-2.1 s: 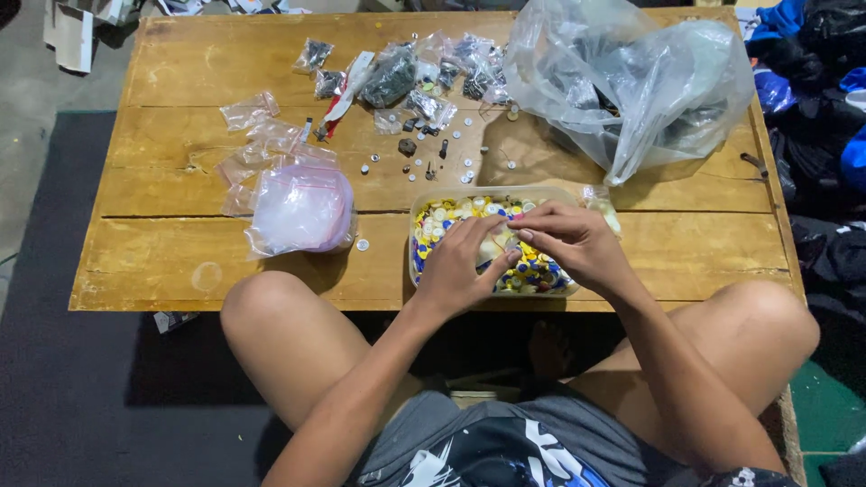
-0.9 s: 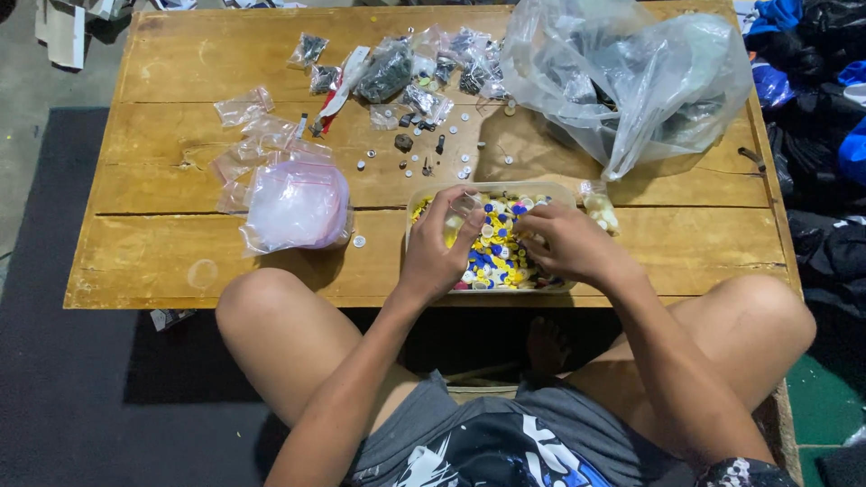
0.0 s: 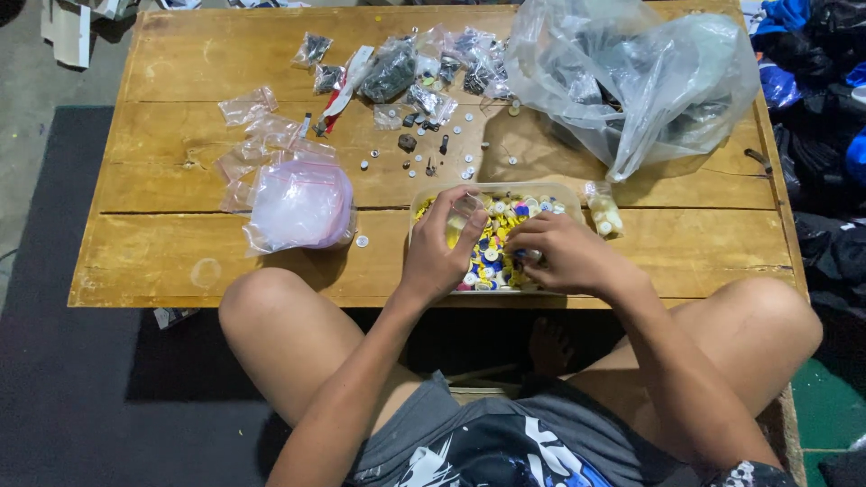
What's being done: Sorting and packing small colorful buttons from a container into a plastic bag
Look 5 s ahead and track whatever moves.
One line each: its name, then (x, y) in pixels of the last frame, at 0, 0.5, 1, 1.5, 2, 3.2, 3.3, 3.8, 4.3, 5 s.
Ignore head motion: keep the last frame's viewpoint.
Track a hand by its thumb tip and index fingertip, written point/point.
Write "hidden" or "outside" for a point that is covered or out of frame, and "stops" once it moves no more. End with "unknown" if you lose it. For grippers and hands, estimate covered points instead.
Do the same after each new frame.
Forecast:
small clear plastic bag of pale buttons: (460, 218) (462, 217) (465, 217) (489, 228) (495, 240) (488, 225) (491, 228) (498, 234) (498, 243) (495, 248)
left hand: (483, 213)/(477, 190) (483, 212)/(476, 188) (490, 216)/(480, 190) (503, 240)/(494, 200) (503, 258)/(506, 214) (505, 239)/(493, 203) (507, 241)/(494, 204) (512, 253)/(503, 212) (512, 260)/(507, 217) (510, 263)/(510, 219)
right hand: (526, 266)/(508, 251) (536, 238)/(526, 230) (524, 244)/(516, 235) (533, 239)/(518, 224) (517, 238)/(511, 218) (529, 237)/(525, 229) (530, 230)/(526, 224) (522, 231)/(514, 227) (519, 242)/(508, 233) (519, 243)/(508, 234)

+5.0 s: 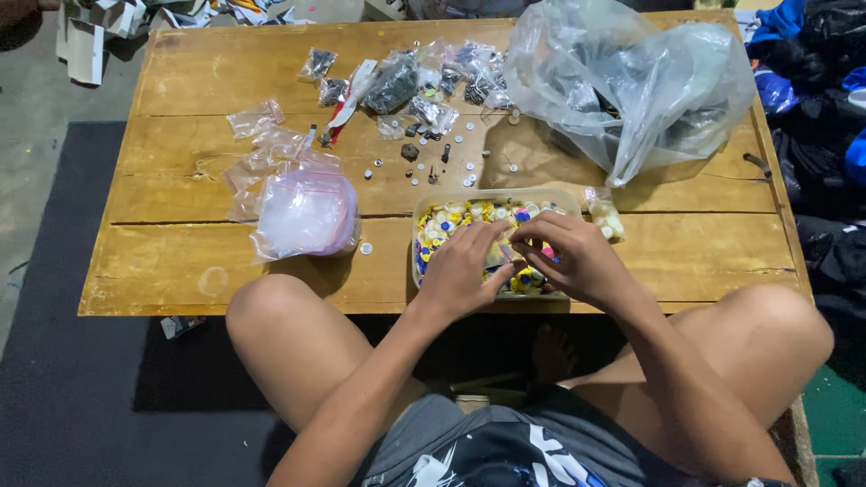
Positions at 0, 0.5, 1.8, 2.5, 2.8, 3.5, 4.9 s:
small clear plastic bag of pale buttons: (497, 253) (497, 247) (483, 232) (485, 236) (498, 247) (494, 241) (491, 238)
left hand: (512, 267)/(510, 223) (512, 267)/(510, 225) (509, 242)/(493, 208) (512, 245)/(496, 210) (513, 261)/(504, 220) (511, 248)/(505, 219) (510, 245)/(501, 215)
right hand: (519, 246)/(508, 238) (520, 243)/(508, 234) (522, 253)/(517, 244) (528, 234)/(516, 227) (529, 231)/(523, 216) (528, 227)/(519, 218) (517, 245)/(512, 228)

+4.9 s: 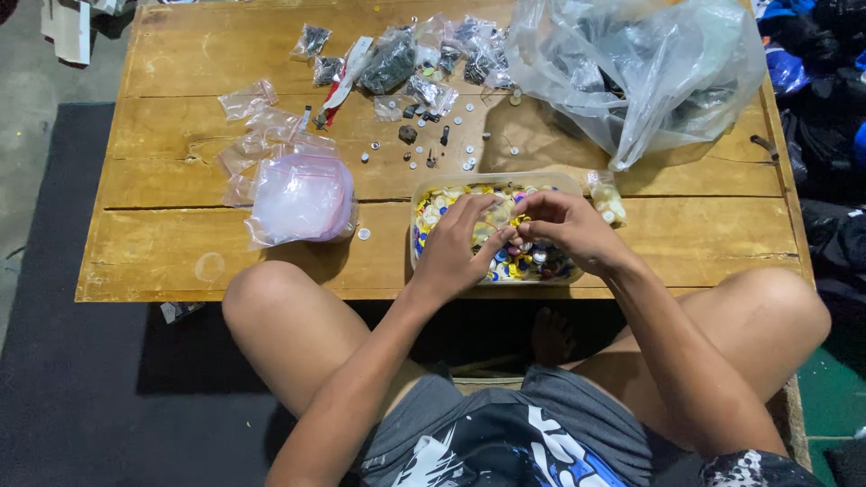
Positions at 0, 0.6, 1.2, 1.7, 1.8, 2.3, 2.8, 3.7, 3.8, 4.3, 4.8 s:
small clear plastic bag of pale buttons: (491, 223) (494, 222) (497, 233) (499, 235) (499, 235) (500, 233) (498, 233) (479, 211) stops
left hand: (510, 231)/(502, 200) (507, 235)/(501, 201) (505, 249)/(504, 208) (509, 251)/(507, 212) (510, 251)/(506, 212) (514, 249)/(508, 210) (515, 246)/(508, 209) (501, 214)/(485, 189) stops
right hand: (518, 230)/(512, 213) (522, 223)/(515, 204) (519, 230)/(515, 213) (524, 227)/(517, 211) (527, 226)/(518, 211) (535, 223)/(523, 207) (525, 223)/(522, 205) (497, 236)/(499, 223) (497, 229)/(499, 218) (524, 213)/(511, 194) (503, 242)/(502, 224)

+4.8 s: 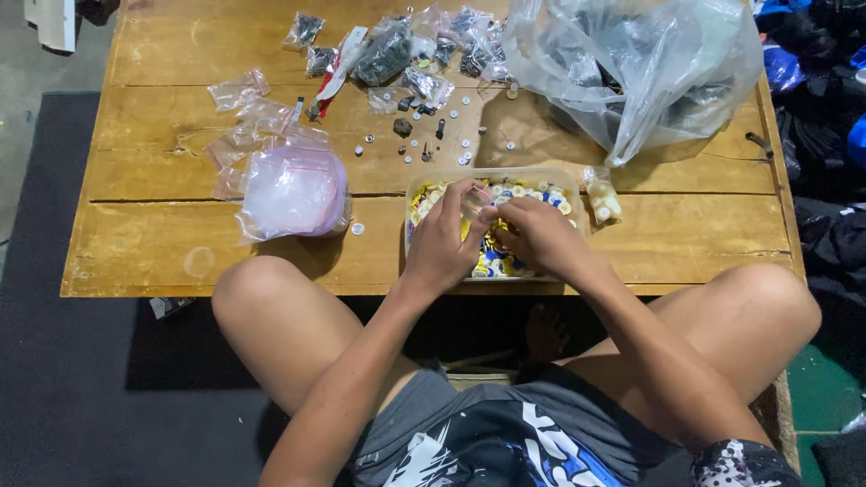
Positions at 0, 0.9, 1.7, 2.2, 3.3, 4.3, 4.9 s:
small clear plastic bag of pale buttons: (472, 206) (472, 208) (494, 222) (495, 221) (494, 221) (469, 205) (471, 207)
left hand: (496, 209)/(479, 184) (496, 212)/(482, 187) (499, 241)/(497, 200) (501, 242)/(497, 200) (505, 239)/(497, 199) (489, 204)/(473, 182) (494, 207)/(474, 183)
right hand: (499, 238)/(498, 220) (516, 210)/(509, 202) (517, 217)/(513, 199) (519, 215)/(517, 196) (522, 205)/(519, 191) (496, 239)/(487, 220) (505, 242)/(496, 227)

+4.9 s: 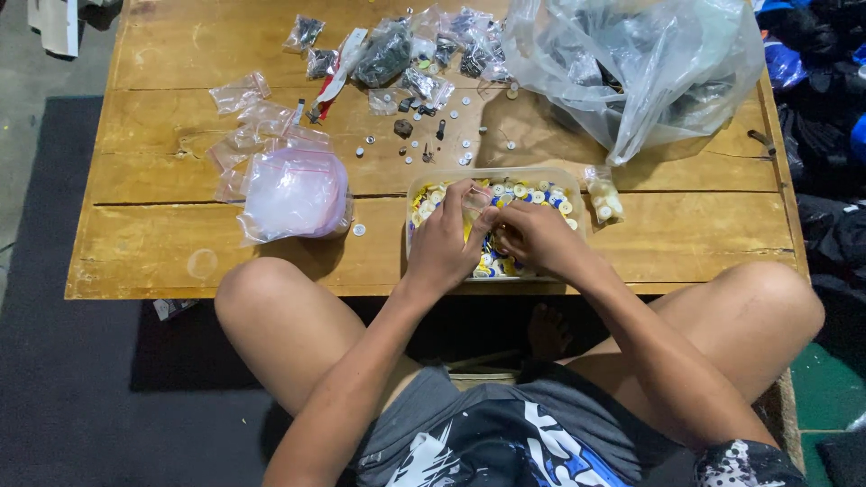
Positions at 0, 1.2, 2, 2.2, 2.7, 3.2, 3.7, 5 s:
small clear plastic bag of pale buttons: (474, 207) (482, 211) (499, 224) (496, 220) (498, 221) (492, 219) (484, 220) (485, 215)
left hand: (496, 207)/(476, 183) (501, 215)/(484, 192) (510, 242)/(502, 202) (507, 241)/(502, 203) (498, 241)/(503, 202) (510, 225)/(504, 203) (496, 225)/(494, 202) (493, 230)/(488, 193)
right hand: (507, 242)/(498, 227) (520, 206)/(510, 193) (520, 214)/(515, 200) (520, 215)/(510, 202) (522, 220)/(512, 207) (536, 201)/(529, 191) (497, 240)/(500, 229) (509, 226)/(506, 214)

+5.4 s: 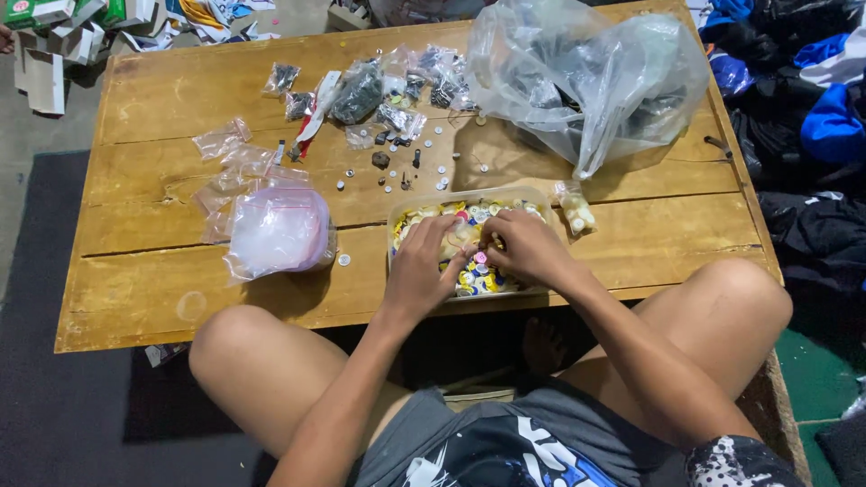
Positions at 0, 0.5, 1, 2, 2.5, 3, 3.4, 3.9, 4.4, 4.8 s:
right hand: (490, 250)/(490, 243) (500, 238)/(498, 230) (502, 240)/(495, 225) (518, 235)/(514, 226) (515, 243)/(512, 233) (516, 241)/(511, 229) (513, 243)/(510, 230) (512, 247)/(512, 233) (506, 243)/(504, 236) (491, 244)/(494, 237)

